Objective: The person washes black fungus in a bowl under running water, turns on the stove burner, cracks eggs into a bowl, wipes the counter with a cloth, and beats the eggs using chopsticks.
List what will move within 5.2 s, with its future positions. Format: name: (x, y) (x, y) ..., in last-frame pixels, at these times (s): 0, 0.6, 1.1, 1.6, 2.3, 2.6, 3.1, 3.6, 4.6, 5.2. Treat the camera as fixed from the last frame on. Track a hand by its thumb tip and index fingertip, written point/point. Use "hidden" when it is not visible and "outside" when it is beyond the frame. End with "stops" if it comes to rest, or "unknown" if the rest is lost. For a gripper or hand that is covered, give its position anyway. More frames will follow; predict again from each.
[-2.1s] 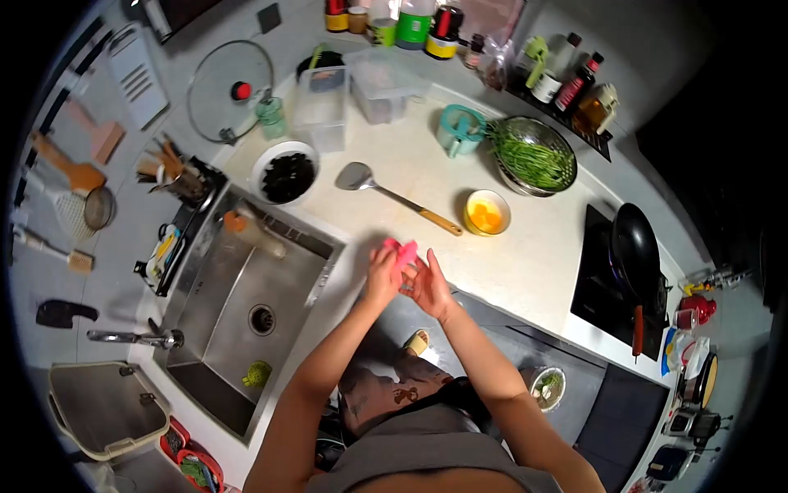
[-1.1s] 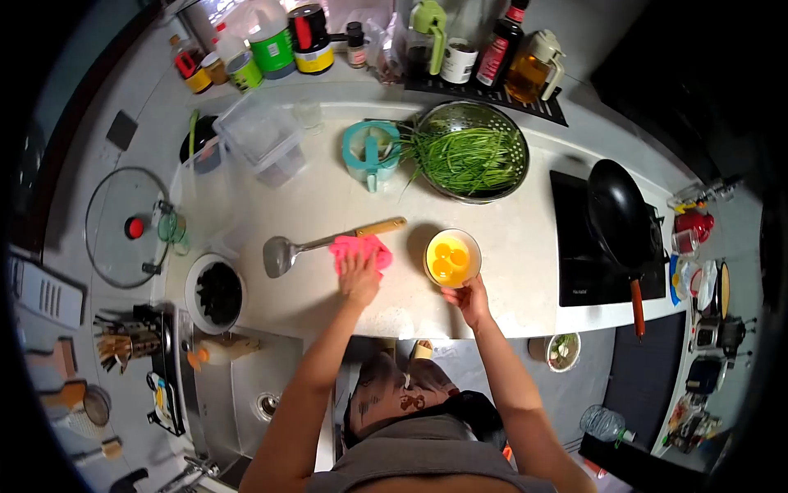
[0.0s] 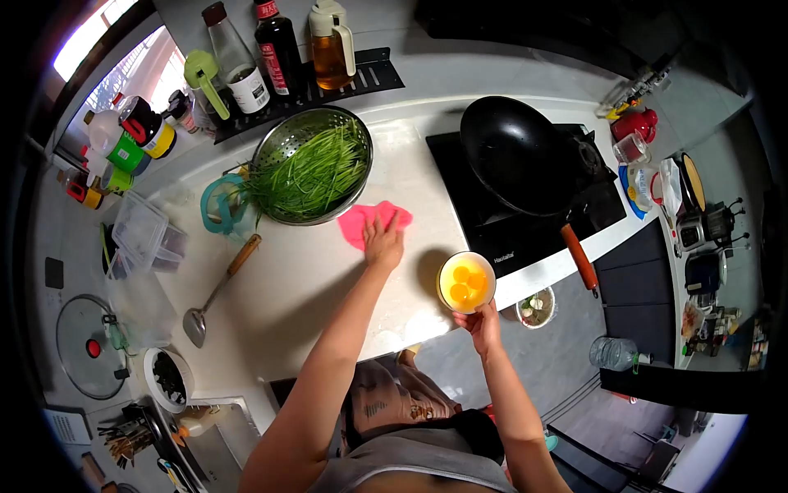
pink cloth: (373, 223) (279, 308) (337, 324) (396, 220) (450, 257) (364, 310) (248, 409) (251, 477) outside outside
small bowl of eggs: (465, 282) (404, 255) (342, 248) stops
left hand: (401, 231)/(398, 212) (296, 321)/(291, 304) (363, 339)/(355, 320) (415, 234)/(412, 215) (456, 300)/(461, 291) (369, 333)/(376, 314) (261, 415)/(252, 404) (253, 483)/(249, 479) outside outside
right hand: (478, 304)/(477, 290) (423, 272)/(421, 258) (360, 259)/(365, 245) (452, 282)/(452, 265) (471, 262)/(468, 251) (410, 286)/(404, 275) (310, 353)/(299, 366) (245, 477)/(247, 476) outside outside

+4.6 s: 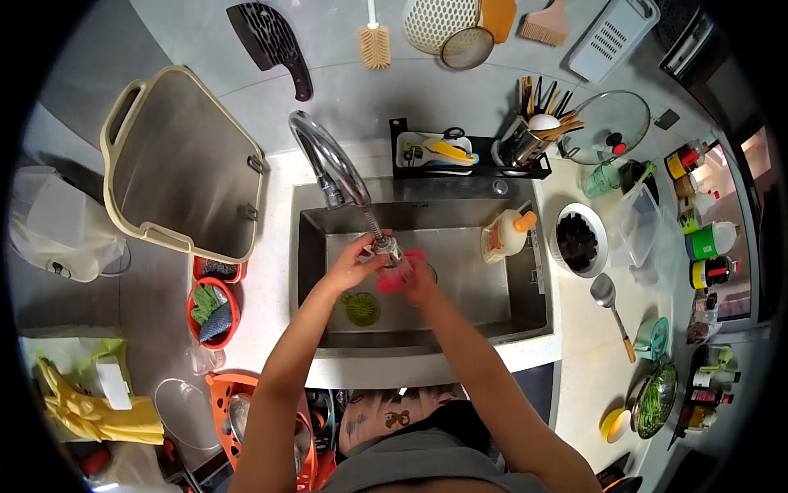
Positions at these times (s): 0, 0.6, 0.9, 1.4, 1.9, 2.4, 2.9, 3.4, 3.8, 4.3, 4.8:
pink cloth: (401, 272) (380, 275) (388, 264) (388, 277) (399, 262) (387, 264) (385, 283) (384, 299) (399, 296) (404, 301) (420, 323)
chrome gooseneck faucet: (335, 163) (345, 147) (345, 147) (345, 147) (345, 147) (345, 147) (345, 147) (345, 147) (341, 145) (335, 164) (335, 164)
left hand: (385, 258)/(388, 232) (358, 252)/(368, 254) (374, 254)/(379, 251) (376, 259)/(377, 263) (393, 261)/(392, 255) (385, 259)/(385, 254) (380, 272)/(382, 278) (368, 266)/(379, 283) (349, 194)/(336, 183) (401, 288)/(408, 283) (432, 314)/(425, 312)
right hand: (407, 253)/(391, 254) (394, 257)/(377, 258) (393, 261)/(385, 260) (376, 277)/(381, 265) (394, 257)/(392, 261) (390, 244)/(373, 244) (381, 263)/(366, 265) (388, 275)/(383, 281) (413, 273)/(408, 273) (413, 290)/(403, 283) (427, 316)/(430, 305)

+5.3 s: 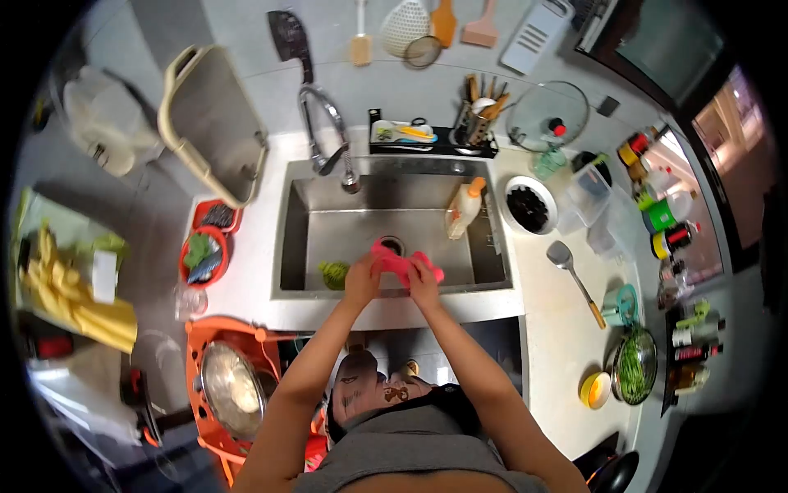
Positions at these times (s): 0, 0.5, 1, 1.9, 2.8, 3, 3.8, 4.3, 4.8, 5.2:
pink cloth: (404, 264) (328, 308) (327, 321) (327, 321) (327, 321) (327, 321) (327, 321) hidden hidden hidden
pair of wooden chopsticks: hidden hidden hidden hidden (504, 103) (515, 94) (543, 233) (591, 407) (608, 422) (602, 429)
left hand: (379, 268)/(382, 258) (322, 331)/(313, 309) (411, 264)/(412, 252) (460, 157)/(463, 154) (458, 163)/(462, 161) (456, 168)/(460, 164) (549, 240)/(550, 238) (588, 398)/(583, 405) (589, 382)/(595, 368) (590, 393)/(598, 380)
right hand: (409, 267)/(406, 260) (361, 317)/(356, 301) (443, 255)/(448, 242) (498, 118)/(500, 116) (513, 93)/(514, 93) (525, 86)/(526, 85) (566, 277)/(577, 270) (595, 425)/(589, 420) (602, 430)/(603, 427) (598, 434)/(600, 432)

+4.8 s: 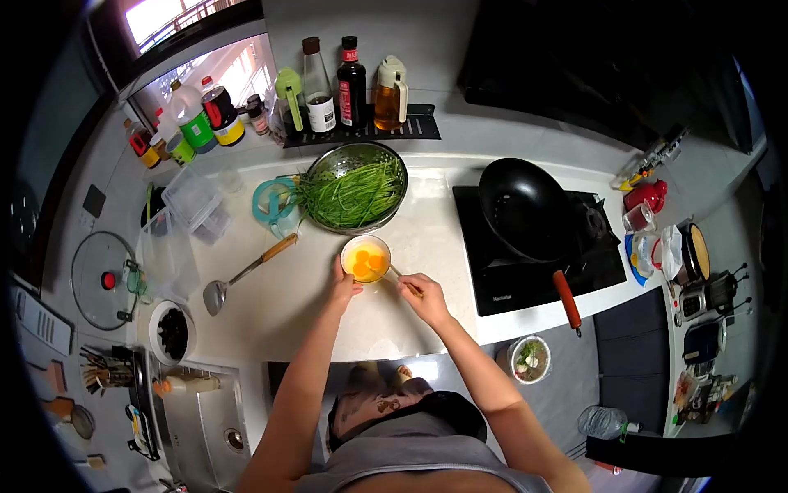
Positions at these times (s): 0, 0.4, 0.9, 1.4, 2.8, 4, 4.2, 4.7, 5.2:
small bowl of eggs: (366, 260) (381, 260) (402, 263) stops
pair of wooden chopsticks: (395, 274) (406, 280) (436, 277) (430, 283) (436, 280) (439, 269) (440, 272) (436, 283) (437, 273)
left hand: (351, 272)/(339, 257) (366, 271)/(355, 253) (381, 272)/(373, 259) (365, 297)/(362, 273) (364, 302)/(360, 280) unknown
right hand: (403, 287)/(402, 280) (411, 289)/(411, 281) (439, 288)/(436, 283) (441, 282)/(434, 278) (443, 280)/(437, 277) stops

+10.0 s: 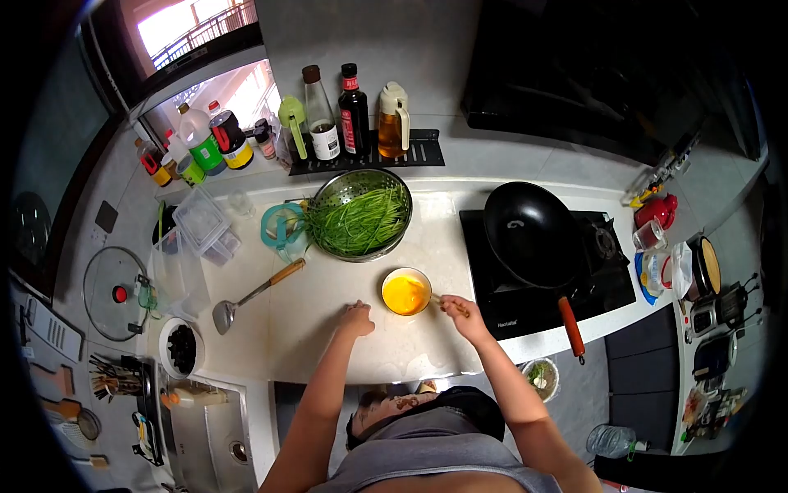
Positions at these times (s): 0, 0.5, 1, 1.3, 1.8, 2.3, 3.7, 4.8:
steel colander of green chives: (361, 214) (361, 214) (361, 214) (361, 214) (371, 211) (381, 215) stops

